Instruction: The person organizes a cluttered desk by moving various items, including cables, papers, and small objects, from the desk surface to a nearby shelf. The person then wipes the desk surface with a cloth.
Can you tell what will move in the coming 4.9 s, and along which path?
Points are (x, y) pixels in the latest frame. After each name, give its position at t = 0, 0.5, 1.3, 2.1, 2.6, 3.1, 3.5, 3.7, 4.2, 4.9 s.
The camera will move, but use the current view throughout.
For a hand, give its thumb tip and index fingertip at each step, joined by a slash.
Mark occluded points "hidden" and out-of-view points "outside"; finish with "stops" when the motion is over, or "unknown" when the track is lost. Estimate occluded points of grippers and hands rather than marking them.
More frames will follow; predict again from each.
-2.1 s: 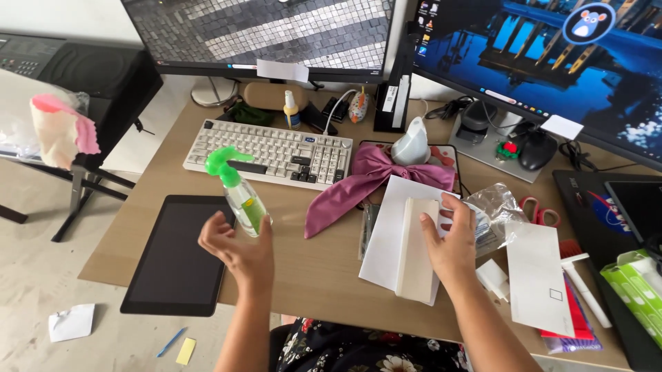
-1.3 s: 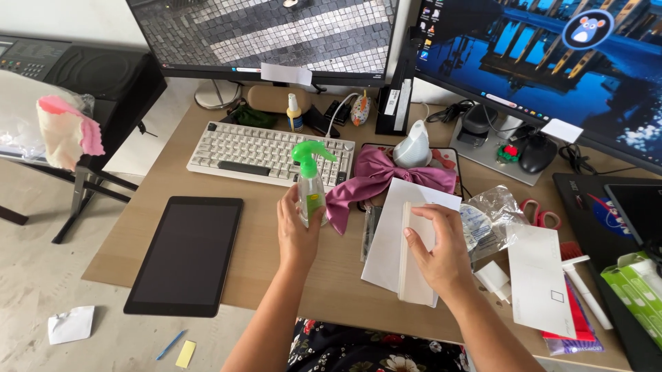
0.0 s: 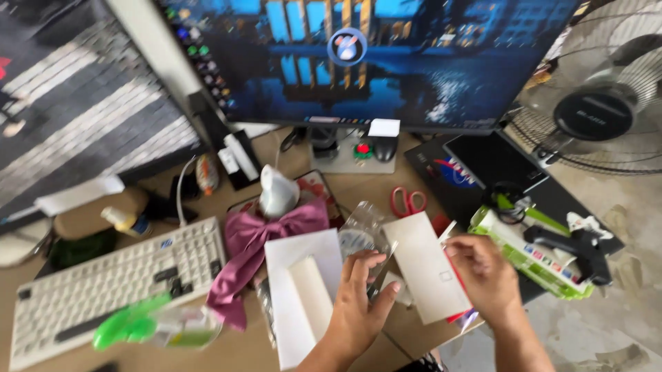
black glue gun with coiled cord: (569, 246) (569, 246) (569, 246) (540, 222) (431, 237) (395, 272) (402, 280) stops
stack of green and white packets: (530, 254) (530, 254) (530, 254) (530, 254) (530, 254) (530, 248) (527, 245) (531, 247) (523, 242) (506, 179)
left hand: (395, 286)/(385, 259) (467, 197)/(453, 177) (513, 231)/(485, 217) (548, 213)/(496, 227) (412, 236)/(404, 247) (383, 269)/(353, 283) (459, 241)/(436, 230) (501, 232)/(470, 216) (510, 239)/(476, 250) (506, 211)/(507, 163)
right hand: (451, 255)/(449, 245) (500, 175)/(493, 171) (614, 166)/(597, 168) (514, 186)/(505, 183) (517, 201)/(497, 180) (491, 211)/(483, 208) (491, 208)/(482, 208) (491, 207)/(485, 210) (536, 226)/(508, 184) (515, 202)/(517, 144)

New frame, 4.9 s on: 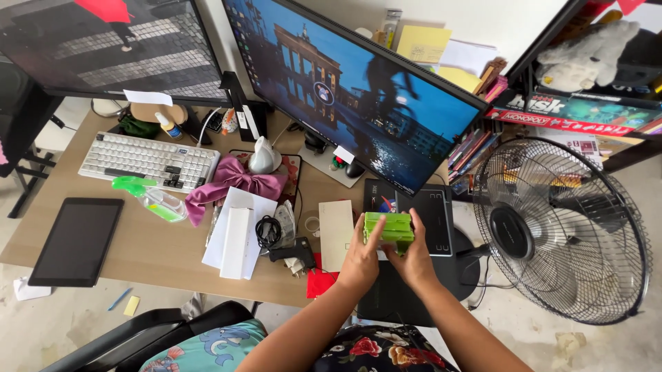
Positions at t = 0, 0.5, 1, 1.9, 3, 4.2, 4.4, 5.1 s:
stack of green and white packets: (388, 229) (388, 233) (390, 235) (393, 242) (420, 228) (438, 102) stops
left hand: (371, 248)/(382, 217) (368, 249)/(382, 221) (366, 253)/(384, 226) (387, 260)/(390, 211) (414, 245)/(403, 206) (430, 226)/(421, 200) (429, 228)/(421, 202) (399, 226)/(390, 203)
right hand: (382, 247)/(412, 211) (391, 243)/(401, 209) (392, 240)/(399, 212) (403, 242)/(400, 219) (431, 246)/(425, 213) (439, 116)/(440, 88) (439, 115)/(441, 88) (430, 111)/(442, 89)

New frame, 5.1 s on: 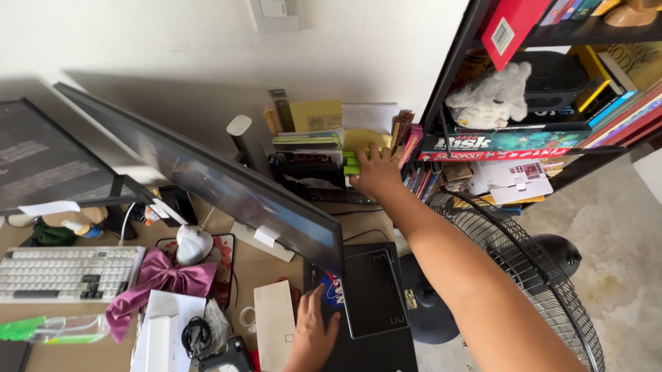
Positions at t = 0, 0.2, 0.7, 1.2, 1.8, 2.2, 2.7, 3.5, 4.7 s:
long white box: (159, 344) (159, 344) (159, 344) (159, 344) (171, 341) (205, 329) (320, 337) (469, 172) (402, 161)
stack of green and white packets: (353, 165) (352, 163) (358, 155) (389, 205) (389, 205) (389, 205) (389, 205) (389, 184) (366, 159)
left hand: (335, 313)/(323, 285) (316, 316)/(303, 290) (269, 332)/(254, 313) (213, 361)/(202, 355) outside/(154, 369) outside/(171, 358) outside/(278, 346) (427, 226)/(431, 194) (385, 194)/(381, 165)
right hand: (349, 176)/(360, 149) (351, 175)/(360, 149) (351, 169)/(363, 139) (351, 255)/(365, 228) (247, 367)/(240, 351) (244, 368)/(241, 337) (341, 345)/(337, 288) (483, 177)/(510, 139) (400, 158)/(412, 135)

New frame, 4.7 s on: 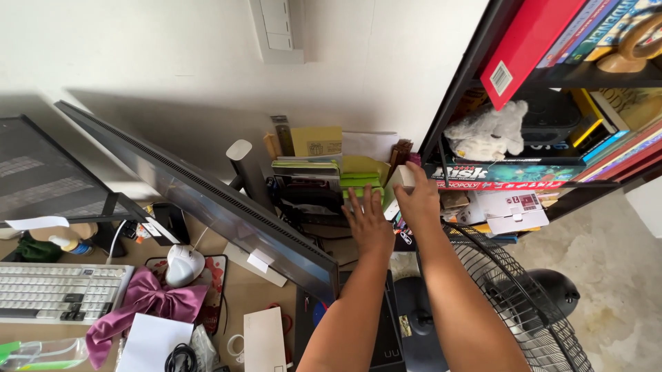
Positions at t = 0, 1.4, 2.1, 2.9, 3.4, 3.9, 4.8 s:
long white box: (397, 190) (392, 207) stops
black glue gun with coiled cord: (186, 362) (186, 362) outside (184, 369) (273, 355) (389, 328) (359, 145)
stack of green and white packets: (361, 187) (366, 209) stops
left hand: (379, 221)/(377, 193) (270, 368)/(275, 347) outside outside outside outside/(372, 357) (365, 350)/(365, 333)
right hand: (395, 187)/(408, 165) (366, 293)/(378, 286) outside outside/(250, 370) outside/(291, 356) (403, 344)/(394, 326) (360, 166)/(368, 159)

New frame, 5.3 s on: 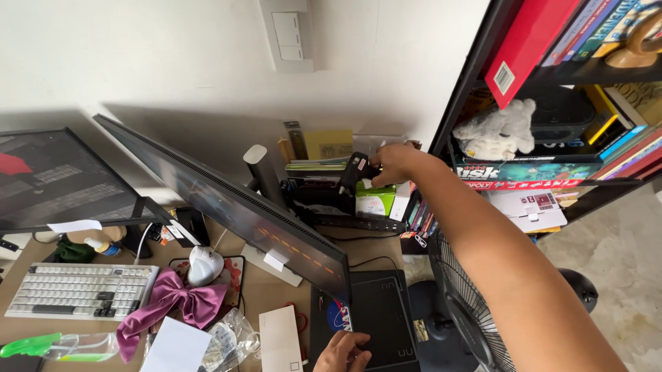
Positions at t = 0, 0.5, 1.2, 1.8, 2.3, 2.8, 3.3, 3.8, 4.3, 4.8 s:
black glue gun with coiled cord: (358, 173) (363, 183) (358, 188) (351, 205) stops
picture postcard with cream back: (279, 341) (279, 341) (279, 341) (279, 341) (287, 349) (274, 357) (359, 358) (383, 155) (320, 155) (318, 155)
left hand: (369, 351)/(370, 339) (365, 357)/(362, 343) (330, 350)/(330, 336) (241, 368)/(246, 362) outside/(284, 368) outside/(262, 355) (279, 371)/(296, 363) (301, 350)/(312, 346) (298, 341)/(308, 340) (299, 343)/(308, 340)
right hand: (373, 183)/(373, 167) (376, 195)/(370, 171) (377, 182)/(374, 173) (352, 180)/(350, 166) (276, 348)/(272, 347) outside/(283, 368) (372, 362)/(369, 351) (393, 158)/(397, 152) (330, 143)/(323, 131) (329, 141)/(322, 141)

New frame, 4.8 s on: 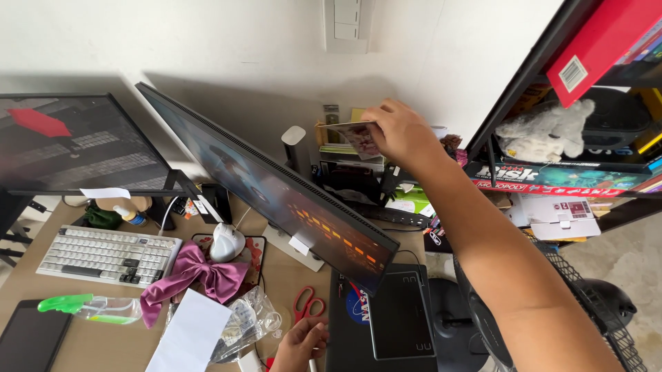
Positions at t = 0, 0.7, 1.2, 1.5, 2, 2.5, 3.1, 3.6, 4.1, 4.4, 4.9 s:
picture postcard with cream back: (357, 138) (356, 138) (347, 126) (337, 139) (342, 139) (353, 150) (347, 150) hidden hidden hidden hidden
white paper envelope: (190, 334) (190, 334) (190, 334) (190, 334) (190, 334) (190, 334) (190, 334) (190, 334) (198, 332) (197, 329) (219, 274)
left hand: (320, 324)/(328, 322) (321, 322)/(328, 321) (319, 323)/(327, 323) (321, 323)/(328, 322) (325, 319)/(332, 318) (331, 314)/(337, 314) (335, 305)/(341, 304) (272, 303)/(277, 307) (210, 364)/(195, 338) (198, 369)/(197, 338) (152, 347)/(164, 330)
right hand: (373, 125)/(365, 125) (368, 129)/(373, 131) (363, 119)/(367, 117) (351, 135)/(348, 133) (359, 137)/(353, 133) (365, 152)/(363, 140) (360, 159)/(350, 152) (362, 145)/(358, 130) outside/(197, 361) outside (237, 339)/(244, 285)

